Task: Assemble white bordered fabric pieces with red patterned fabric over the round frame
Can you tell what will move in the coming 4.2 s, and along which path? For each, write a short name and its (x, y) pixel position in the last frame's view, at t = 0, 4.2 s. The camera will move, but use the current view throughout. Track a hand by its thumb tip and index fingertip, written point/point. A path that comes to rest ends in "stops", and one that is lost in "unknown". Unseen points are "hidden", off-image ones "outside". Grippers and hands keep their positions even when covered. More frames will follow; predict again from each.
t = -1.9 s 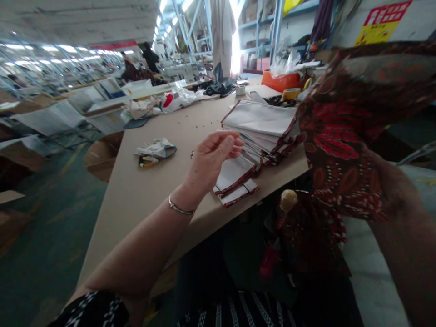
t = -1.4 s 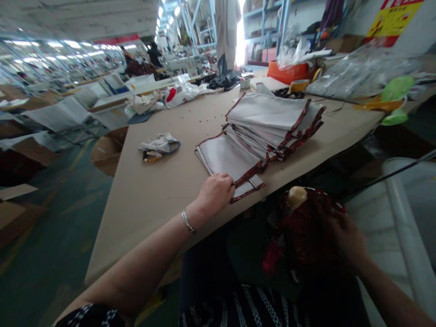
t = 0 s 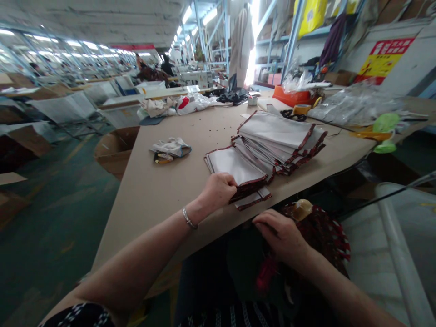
left hand: (231, 189)/(237, 191) (227, 202)/(231, 201)

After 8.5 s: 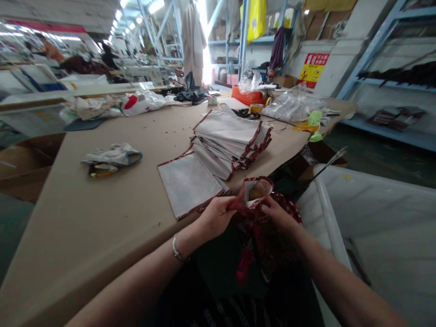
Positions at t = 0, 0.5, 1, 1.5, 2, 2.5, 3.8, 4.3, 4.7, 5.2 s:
red patterned pouch with white lining: (253, 202) (261, 219) (267, 234) hidden hidden hidden hidden hidden hidden hidden
red patterned pouch with white lining: (189, 184) (189, 184) (189, 184) (175, 182) (203, 209) (238, 244) (255, 215) (253, 199) (250, 215) (291, 160)
left hand: (242, 211)/(245, 215) (186, 195)/(189, 187) (183, 216)/(187, 220) (169, 207)/(174, 210) (196, 214)/(197, 219) (250, 244)/(242, 251) (245, 213)/(247, 206) (243, 201)/(242, 199) (246, 214)/(242, 209) (218, 167)/(216, 162)

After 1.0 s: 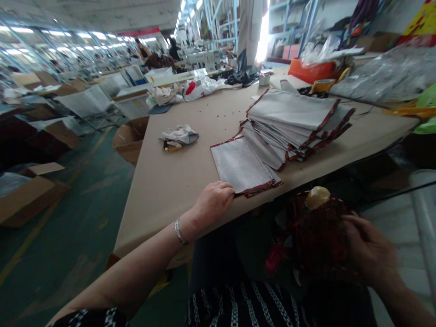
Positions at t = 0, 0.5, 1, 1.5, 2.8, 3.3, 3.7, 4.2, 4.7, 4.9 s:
red patterned pouch with white lining: (240, 165) (231, 160) (260, 192) (299, 240) (311, 212) (318, 195) (307, 212) (407, 150) (354, 212) (338, 231)
left hand: (233, 194)/(235, 198) (223, 182)/(227, 186) (256, 195)/(252, 200) (313, 244)/(296, 247) (297, 207)/(298, 201) (299, 193)/(297, 191) (299, 209)/(294, 202) (291, 148)/(287, 142) (256, 191)/(255, 194) (254, 192)/(251, 196)
right hand: (340, 225)/(339, 220) (252, 168)/(247, 166) (290, 220)/(276, 212) (326, 295)/(302, 275) unknown

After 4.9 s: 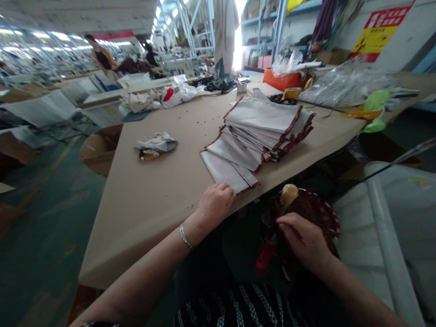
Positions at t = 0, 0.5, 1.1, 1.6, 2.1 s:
red patterned pouch with white lining: (228, 173) (215, 179) (208, 193) (234, 202) (279, 211)
left hand: (233, 196)/(231, 199) (200, 191)/(204, 196) (205, 223)/(208, 232) (216, 222)/(212, 220) (283, 221)/(275, 235)
right hand: (285, 222)/(279, 220) (227, 164)/(227, 163) (236, 201)/(226, 194) (252, 237)/(241, 237) (281, 239)/(284, 256)

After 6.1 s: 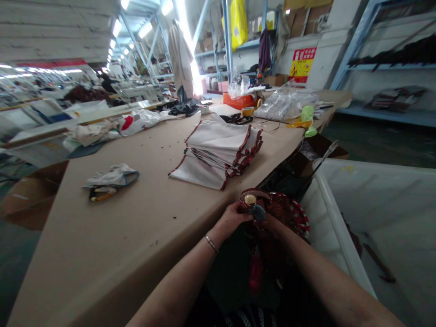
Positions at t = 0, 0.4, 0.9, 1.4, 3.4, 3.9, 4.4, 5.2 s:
red patterned pouch with white lining: (253, 210) (242, 214) (303, 171) hidden hidden hidden hidden hidden
red patterned pouch with white lining: (198, 172) (198, 172) (198, 172) (195, 172) (253, 210) (256, 225) (248, 210) (287, 209)
left hand: (255, 218)/(253, 208) (232, 228)/(231, 225) (222, 182)/(220, 182) (218, 186)/(219, 188) (245, 205)/(246, 210) (241, 215)/(247, 218) (233, 212)/(236, 215) (290, 270)/(300, 250)
right hand: (255, 222)/(254, 222) (261, 223)/(257, 211) (308, 152)/(300, 153) unknown

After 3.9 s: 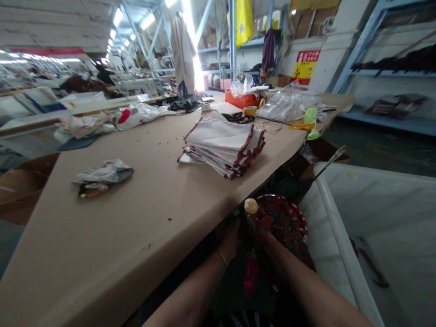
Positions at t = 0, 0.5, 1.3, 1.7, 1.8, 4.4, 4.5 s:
red patterned pouch with white lining: (253, 227) (246, 212) (287, 213) (277, 225) (276, 225) hidden hidden
left hand: (239, 217)/(244, 220) (231, 215)/(234, 218) (293, 284)/(305, 263) (278, 258)/(274, 238) (277, 258)/(274, 238) (210, 149)/(216, 156) (211, 148)/(216, 153)

